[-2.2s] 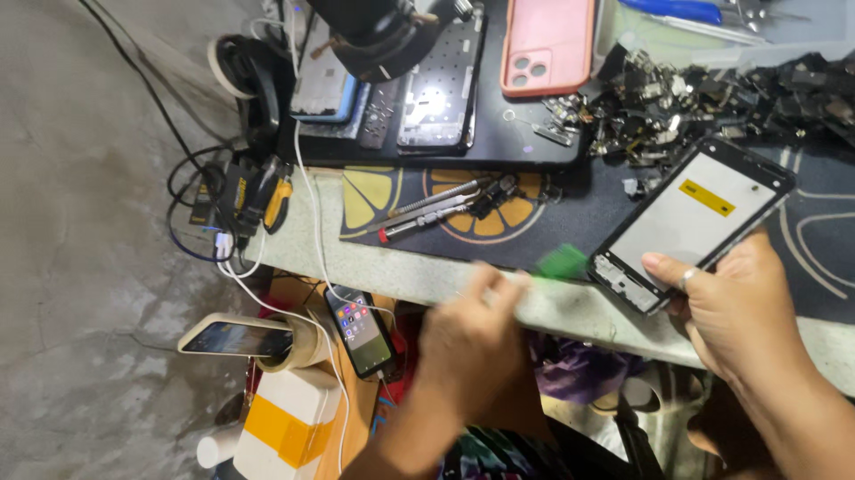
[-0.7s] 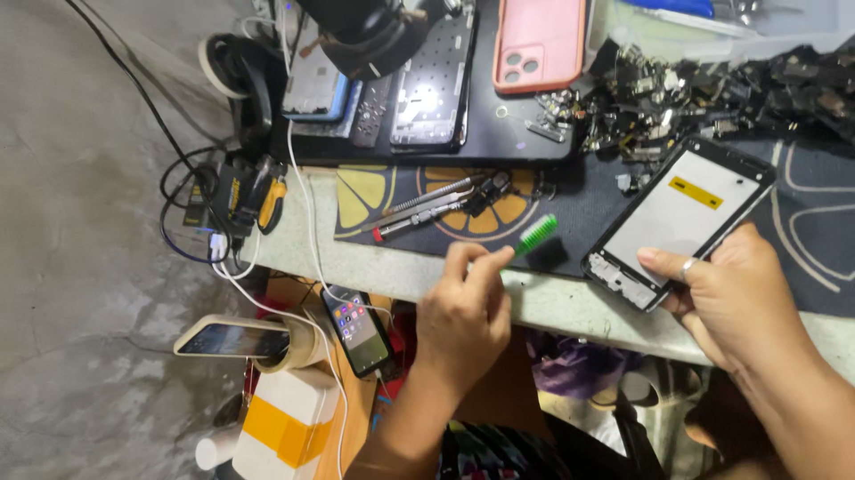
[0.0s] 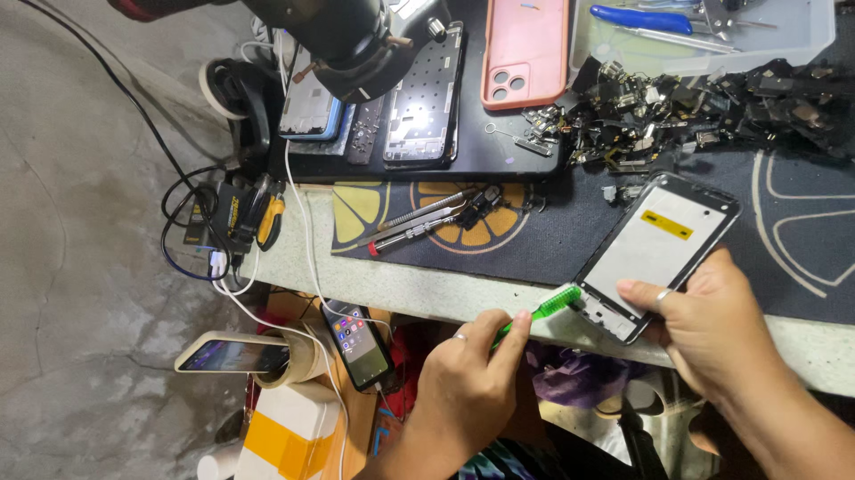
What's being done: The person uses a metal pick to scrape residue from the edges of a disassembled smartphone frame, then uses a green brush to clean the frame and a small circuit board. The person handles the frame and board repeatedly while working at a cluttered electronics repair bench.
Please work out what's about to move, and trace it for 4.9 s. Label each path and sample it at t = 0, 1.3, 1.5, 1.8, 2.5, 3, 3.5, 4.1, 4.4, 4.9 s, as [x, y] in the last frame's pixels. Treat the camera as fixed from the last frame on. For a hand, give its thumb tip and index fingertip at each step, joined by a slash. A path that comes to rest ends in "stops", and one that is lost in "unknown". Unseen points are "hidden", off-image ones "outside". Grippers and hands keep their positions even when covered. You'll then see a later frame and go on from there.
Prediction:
disassembled smartphone frame: [655, 257] [604, 304] [604, 304] [605, 305] [605, 306] [736, 124] [645, 119] [678, 161] [664, 175] [652, 202]
green toothbrush: [528, 317] [554, 268] [552, 229] [534, 221] [457, 361] [700, 238] [527, 171] [562, 174] [538, 164] [522, 158]
left hand: [505, 350]/[525, 313] [538, 307]/[547, 262] [541, 269]/[553, 222] [534, 262]/[548, 219] [425, 407]/[459, 364] [706, 249]/[694, 167] [588, 174]/[613, 161] [623, 173]/[637, 186] [595, 156]/[613, 160] [589, 148]/[596, 156]
right hand: [622, 282]/[639, 231] [593, 326]/[606, 271] [595, 325]/[606, 270] [591, 324]/[607, 269] [593, 325]/[607, 273] [735, 196]/[731, 149] [780, 170]/[782, 150] [719, 196]/[708, 168] [707, 207]/[698, 178] [694, 214]/[672, 200]

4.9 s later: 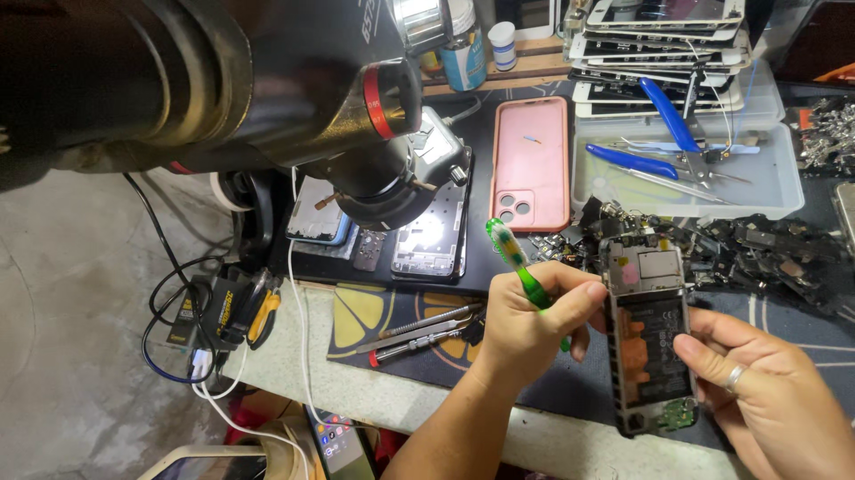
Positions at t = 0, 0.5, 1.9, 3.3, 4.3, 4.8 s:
disassembled smartphone frame: [649, 335] [653, 344] [648, 330] [643, 337] [652, 329] [654, 308]
left hand: [596, 287]/[603, 294] [607, 307]/[605, 306] [591, 292]/[590, 303] [587, 287]/[586, 299] [610, 311]/[601, 295] [600, 300]/[602, 280]
right hand: [684, 342]/[660, 322] [679, 334]/[649, 318] [685, 338]/[665, 307] [677, 344]/[659, 314] [686, 336]/[663, 307] [688, 332]/[675, 301]

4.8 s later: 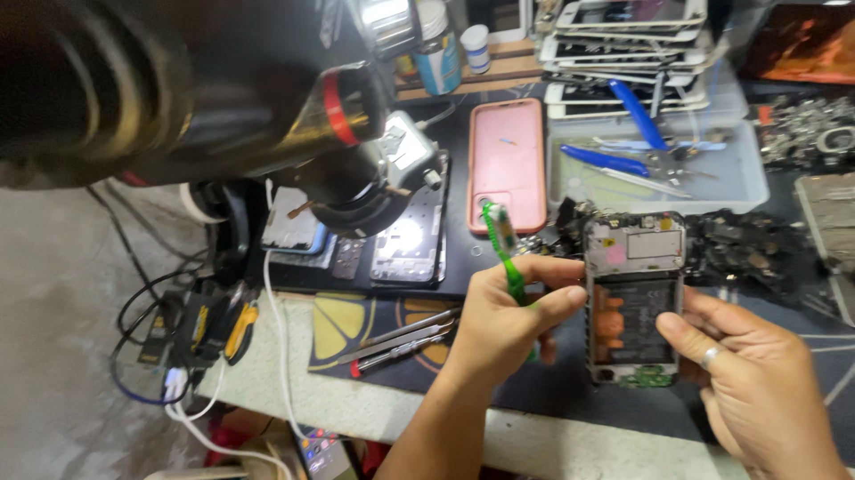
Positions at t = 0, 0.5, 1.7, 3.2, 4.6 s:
disassembled smartphone frame: [635, 300] [630, 291] [745, 234] [741, 249] [782, 266]
green toothbrush: [514, 280] [522, 271] [536, 286] [565, 293] [587, 273]
left hand: [580, 294]/[582, 275] [587, 293]/[579, 256] [605, 291]/[604, 270] [623, 316]/[618, 295] [605, 278]/[602, 268]
right hand: [670, 321]/[656, 291] [668, 315]/[655, 289] [718, 304]/[755, 230] [703, 316]/[739, 243] [707, 299]/[713, 264]

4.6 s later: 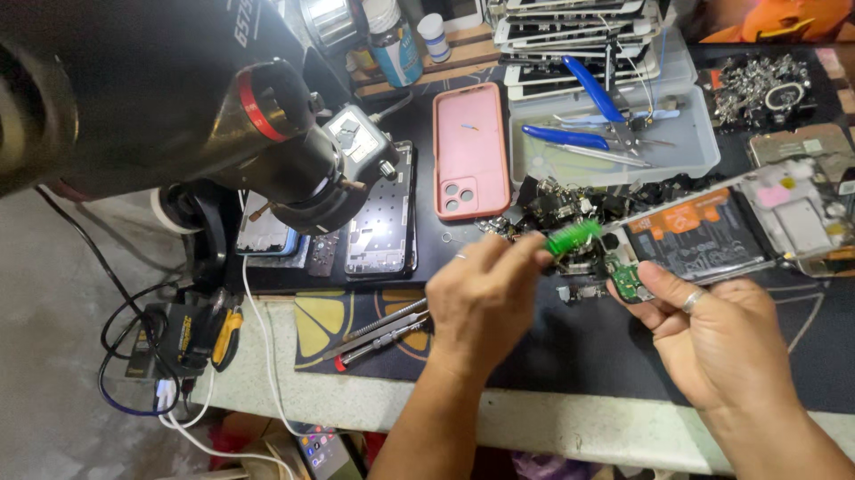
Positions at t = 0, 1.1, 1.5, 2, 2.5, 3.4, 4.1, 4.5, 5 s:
disassembled smartphone frame: [719, 232] [682, 240] [686, 239] [691, 245] [710, 242] [702, 238] [680, 252] [697, 241] [681, 238]
green toothbrush: [537, 253] [500, 254] [566, 293] [569, 294] [532, 264] [577, 281] [580, 303] [589, 307] [578, 305]
left hand: [554, 257]/[550, 248] [508, 255]/[507, 233] [573, 298]/[579, 279] [575, 302]/[577, 286] [544, 271]/[542, 251] [567, 277]/[557, 280] [580, 302]/[565, 292] [600, 322]/[575, 319] [595, 323]/[582, 322]
right hand: [656, 270]/[659, 236] [671, 268]/[665, 248] [678, 274]/[685, 259] [667, 282]/[675, 265] [686, 275]/[691, 262] [686, 275]/[700, 265] [678, 278]/[687, 266] [666, 286]/[679, 243] [658, 295]/[674, 274]

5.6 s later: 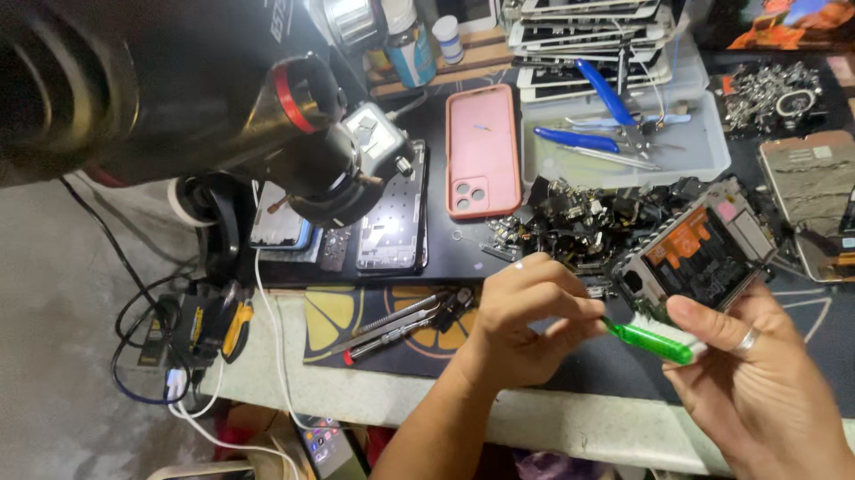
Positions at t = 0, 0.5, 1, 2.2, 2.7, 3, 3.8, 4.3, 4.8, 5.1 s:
disassembled smartphone frame: [695, 257] [711, 249] [744, 238] [711, 256] [686, 331] [637, 381] [597, 361] [590, 358] [616, 361] [616, 361]
green toothbrush: [604, 324] [599, 302] [600, 288] [584, 333] [579, 376] [537, 405] [383, 370] [376, 366] stops
small black circuit board module: [453, 309] [453, 309] [453, 309] [453, 309] [453, 309] [453, 309] [453, 309] [410, 329] [401, 345] [424, 345]
left hand: [595, 308]/[581, 301] [596, 296]/[580, 289] [588, 277]/[570, 285] [652, 343]/[599, 229] [645, 384]/[611, 285] [581, 418]/[554, 343] [445, 339]/[433, 308] [463, 295]/[449, 289] [457, 290]/[451, 289] [466, 303]/[458, 300]
right hand: [688, 302]/[703, 244] [691, 292]/[698, 259] [695, 286]/[733, 220] [689, 299]/[708, 253] [707, 331]/[718, 273] unknown

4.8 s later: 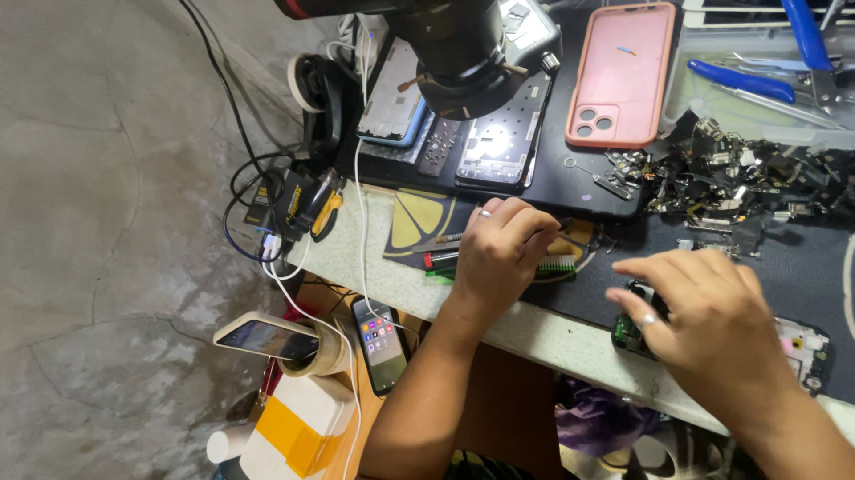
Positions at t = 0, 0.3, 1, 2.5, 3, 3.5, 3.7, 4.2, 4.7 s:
green toothbrush: [501, 272] [501, 272] [501, 272] [501, 272] [501, 272] [501, 272] [501, 272] [504, 233] [594, 201]
small black circuit board module: [556, 233] [585, 239] [543, 226] [627, 272] [617, 276] [618, 265] [640, 249] [697, 263] [690, 253]
left hand: [555, 229]/[550, 227] [566, 242]/[561, 236] [528, 222]/[527, 200] [596, 281]/[592, 258] [607, 295]/[596, 264] [583, 271]/[582, 262] [552, 251]/[540, 252] [524, 261]/[544, 231] [623, 241]/[648, 222]
right hand: [616, 303]/[626, 269] [586, 258]/[590, 221] [569, 245]/[550, 242] [661, 279]/[652, 265] [644, 276]/[631, 268] [640, 275]/[626, 259] [663, 263]/[651, 249] [711, 279]/[714, 269] [703, 277]/[727, 284]

